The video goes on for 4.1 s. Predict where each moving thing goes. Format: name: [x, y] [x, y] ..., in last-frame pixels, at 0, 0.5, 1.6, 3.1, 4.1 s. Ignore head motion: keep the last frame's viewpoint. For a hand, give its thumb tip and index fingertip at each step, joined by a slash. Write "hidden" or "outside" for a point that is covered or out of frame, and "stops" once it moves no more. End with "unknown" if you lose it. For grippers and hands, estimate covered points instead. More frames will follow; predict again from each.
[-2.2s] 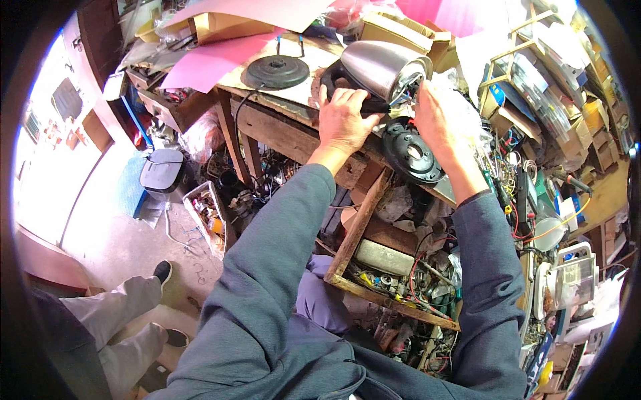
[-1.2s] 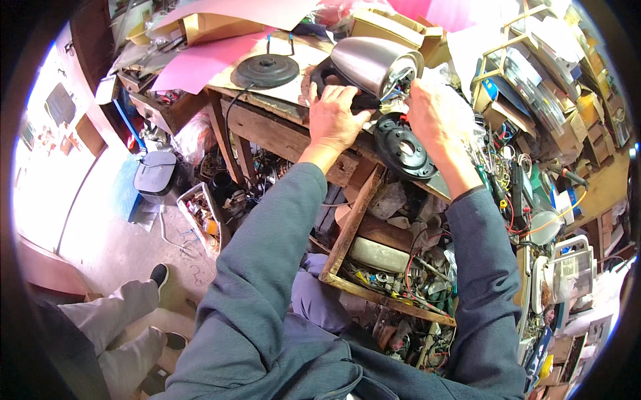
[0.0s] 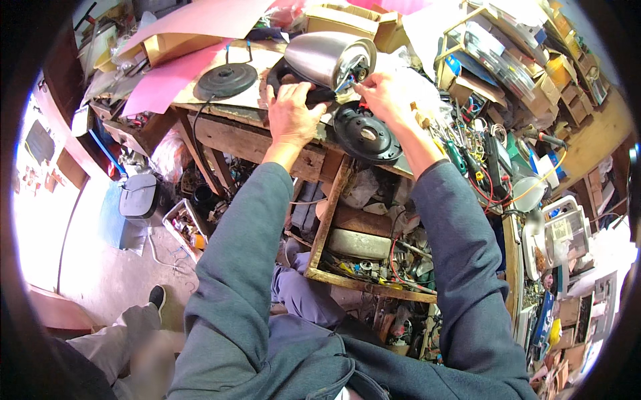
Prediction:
left hand: [325, 105]/[313, 88] [314, 102]/[301, 83] [312, 106]/[294, 84] [318, 108]/[302, 88] [316, 107]/[302, 87]
right hand: [353, 86]/[359, 91] [419, 131]/[419, 131] [372, 79]/[375, 81] [364, 59]/[362, 54] [367, 62]/[363, 57]

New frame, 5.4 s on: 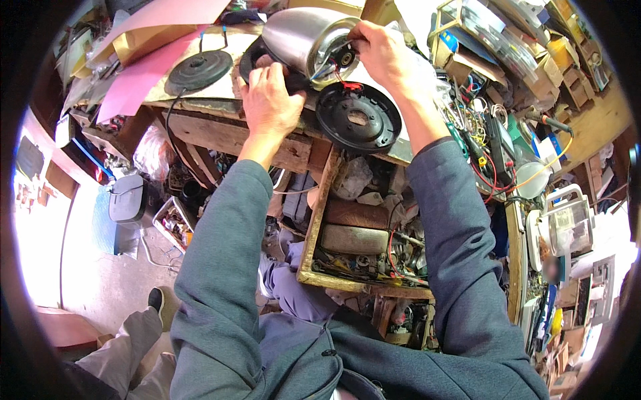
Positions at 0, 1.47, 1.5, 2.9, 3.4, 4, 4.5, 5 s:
stainless steel electric kettle: [307, 42] [300, 51] [299, 51] [310, 49] [310, 48] [301, 56] [294, 60] [317, 45]
red and black multimeter test probes: [407, 238] [407, 238] [407, 238] [407, 238] [407, 238] [414, 226] [405, 246] [404, 258]
left hand: [299, 93]/[283, 73] [261, 91]/[257, 71] [260, 91]/[256, 71] [267, 89]/[266, 70] [269, 77]/[264, 60] [275, 73]/[268, 58] [273, 72]/[263, 53] [280, 86]/[273, 60]
right hand: [356, 40]/[354, 35] [339, 60]/[339, 57] [339, 61]/[338, 58] [345, 62]/[352, 61] [472, 195]/[469, 198] [421, 239]/[415, 227] [416, 259]/[431, 258] [412, 271]/[413, 270]

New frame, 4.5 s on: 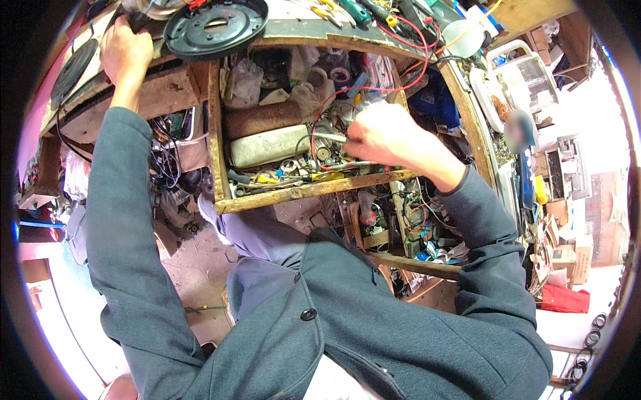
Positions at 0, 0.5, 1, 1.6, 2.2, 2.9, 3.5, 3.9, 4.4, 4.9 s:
stainless steel electric kettle: [155, 7] outside outside outside outside outside [162, 1] [162, 1] [151, 7] [150, 7]
red and black multimeter test probes: [337, 138] [343, 152] [366, 85] outside outside outside outside outside stops
left hand: [137, 29]/[124, 18] [146, 36]/[134, 18] [152, 35]/[138, 20] [176, 27]/[162, 14] [148, 23]/[127, 21] [126, 34]/[107, 33] [117, 33]/[102, 25] [116, 35]/[103, 25] [106, 44]/[106, 24] [105, 45]/[103, 27]
right hand: [349, 145]/[367, 140] [355, 162]/[357, 161] [364, 103]/[371, 94] outside outside outside outside outside outside outside

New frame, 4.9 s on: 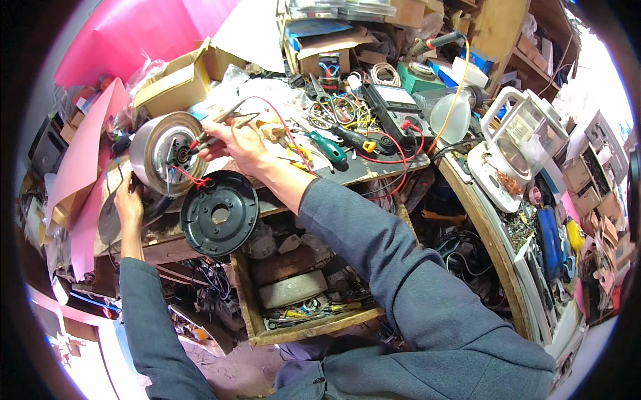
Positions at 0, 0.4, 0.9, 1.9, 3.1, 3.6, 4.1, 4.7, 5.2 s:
stainless steel electric kettle: [166, 152] [165, 152] [164, 154] [172, 150] [168, 144] [134, 189] [125, 287] [171, 371] [197, 389]
round black plastic kettle bottom cover: [219, 214] [219, 214] [219, 214] [219, 214] [217, 212] [179, 228] [151, 295] [180, 356] [206, 372]
red and black multimeter test probes: [213, 131] [212, 131] [211, 132] [214, 133] [332, 264] stops
left hand: [137, 188]/[129, 170] [136, 186]/[127, 170] [135, 188]/[128, 171] [142, 186]/[132, 176] [179, 195]/[169, 182] [161, 251]/[144, 233] [175, 338]/[155, 326] [213, 398]/[203, 385] [214, 398]/[223, 397]
right hand: [208, 124]/[203, 131] [205, 124]/[202, 131] [204, 126]/[202, 132] [211, 123]/[209, 129] [273, 213]/[256, 196] [219, 199]/[190, 177] [148, 261]/[113, 244] [162, 337]/[140, 326] [201, 369]/[180, 338]

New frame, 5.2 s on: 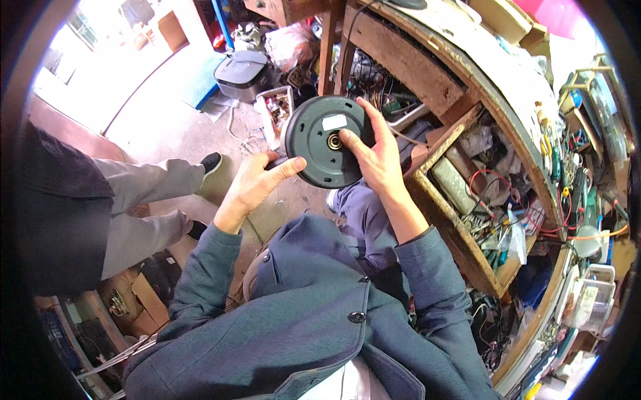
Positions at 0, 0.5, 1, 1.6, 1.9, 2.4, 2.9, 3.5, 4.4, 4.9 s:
stainless steel electric kettle: [286, 140] [278, 178] [277, 182] hidden hidden hidden hidden hidden hidden hidden
round black plastic kettle bottom cover: [332, 141] [325, 171] [322, 177] [310, 193] [310, 195] [313, 195] [313, 194] [307, 190] [339, 147] [343, 152]
left hand: [298, 163]/[285, 173] [294, 180]/[276, 192] [294, 182]/[275, 198] [285, 193]/[263, 208] [285, 196]/[270, 211] [288, 199]/[270, 211] [286, 197]/[271, 210] [280, 194]/[266, 207] [308, 157]/[302, 173] [314, 162]/[305, 179]
right hand: [339, 134]/[359, 100] [357, 165]/[362, 145] [355, 171]/[361, 151] [343, 189]/[345, 171] [343, 187]/[346, 170] [346, 187]/[349, 170] [347, 187]/[349, 171] [343, 188]/[355, 166] [521, 122]/[524, 125] [441, 106]/[439, 102]

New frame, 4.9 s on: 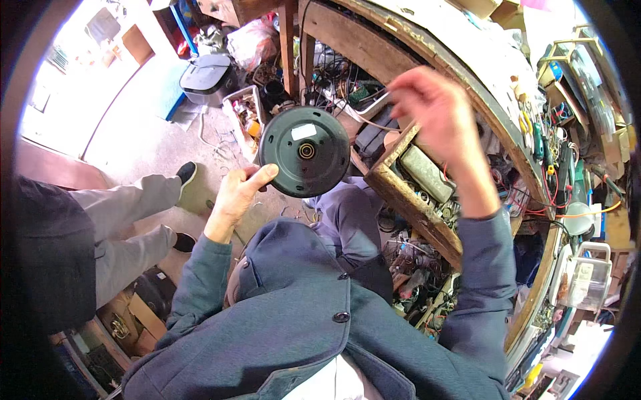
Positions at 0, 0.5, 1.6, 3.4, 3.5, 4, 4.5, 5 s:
round black plastic kettle bottom cover: [306, 151] [314, 152] [298, 158] [322, 149] [322, 150] [327, 154] stops
left hand: [273, 168]/[269, 184] [280, 171]/[273, 186] [267, 169]/[267, 184] [289, 166]/[276, 183] [289, 167]/[276, 183] [292, 172]/[279, 187] stops
right hand: [399, 92]/[397, 87] [336, 145]/[336, 140] [318, 148]/[323, 143] [336, 165]/[337, 159] [334, 167]/[335, 162] [329, 177]/[330, 171] stops

